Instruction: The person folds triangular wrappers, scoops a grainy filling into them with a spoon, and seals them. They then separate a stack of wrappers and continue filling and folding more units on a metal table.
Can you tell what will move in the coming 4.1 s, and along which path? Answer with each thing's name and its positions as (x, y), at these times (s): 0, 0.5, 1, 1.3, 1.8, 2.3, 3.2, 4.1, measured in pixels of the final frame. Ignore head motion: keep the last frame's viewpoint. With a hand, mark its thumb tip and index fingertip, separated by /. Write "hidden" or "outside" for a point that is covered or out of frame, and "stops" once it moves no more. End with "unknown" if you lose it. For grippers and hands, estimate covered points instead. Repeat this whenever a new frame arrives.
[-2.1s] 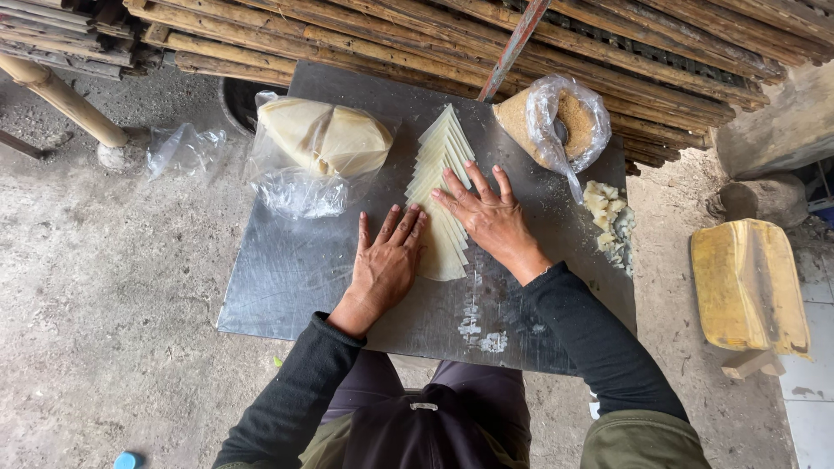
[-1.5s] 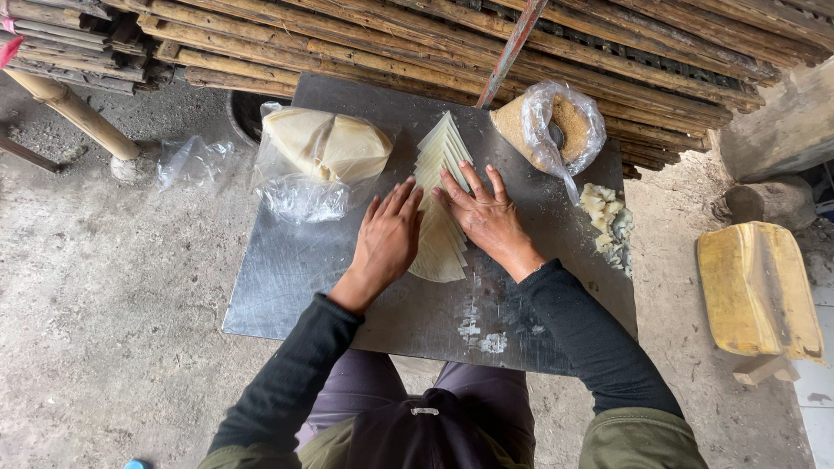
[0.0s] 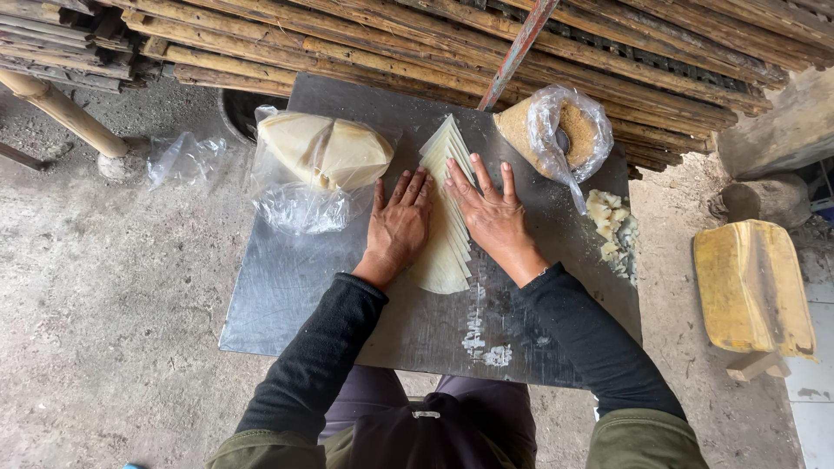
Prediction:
left hand: (425, 206)/(426, 174) (424, 207)/(427, 174) (427, 203)/(427, 174) (427, 173)/(427, 146) stops
right hand: (474, 199)/(449, 180) (483, 202)/(440, 192) (477, 187)/(444, 168) (470, 190)/(452, 181) (480, 174)/(449, 157) (642, 243)/(618, 209) (649, 257)/(625, 244) (489, 184)/(450, 171)

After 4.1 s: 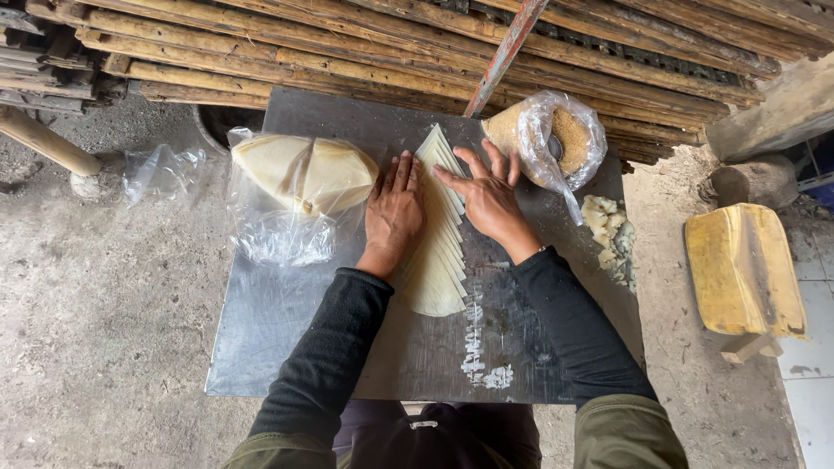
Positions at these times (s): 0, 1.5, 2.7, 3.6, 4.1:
right hand: (478, 191)/(438, 179) (480, 155)/(452, 125) (651, 252)/(624, 240) (470, 168)/(431, 149) (481, 152)/(443, 142)

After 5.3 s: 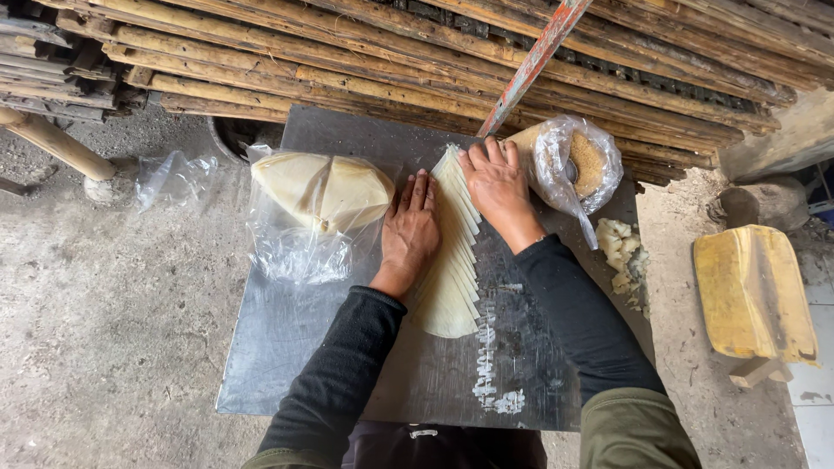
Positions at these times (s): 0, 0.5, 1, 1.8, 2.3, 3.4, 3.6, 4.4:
metal spoon: (580, 211) (580, 211) (580, 211) (580, 211) (577, 204) (594, 187) (590, 197) (604, 227)
single triangular wrapper: (448, 313) (448, 313) (448, 313) (448, 313) (452, 310) (453, 350) (453, 354) (451, 359)
left hand: (427, 208)/(428, 177) (430, 210)/(431, 180) (431, 265)/(421, 235) (425, 318)/(411, 304) (425, 316)/(408, 305) (428, 343)/(420, 337) (426, 349)/(419, 342) (422, 353)/(415, 342)
right hand: (477, 171)/(461, 151) (489, 346)/(455, 323) (465, 351)/(460, 322) (520, 338)/(511, 315) (572, 232)/(592, 209) (600, 205)/(603, 193) (600, 204)/(598, 195) (654, 253)/(647, 247)

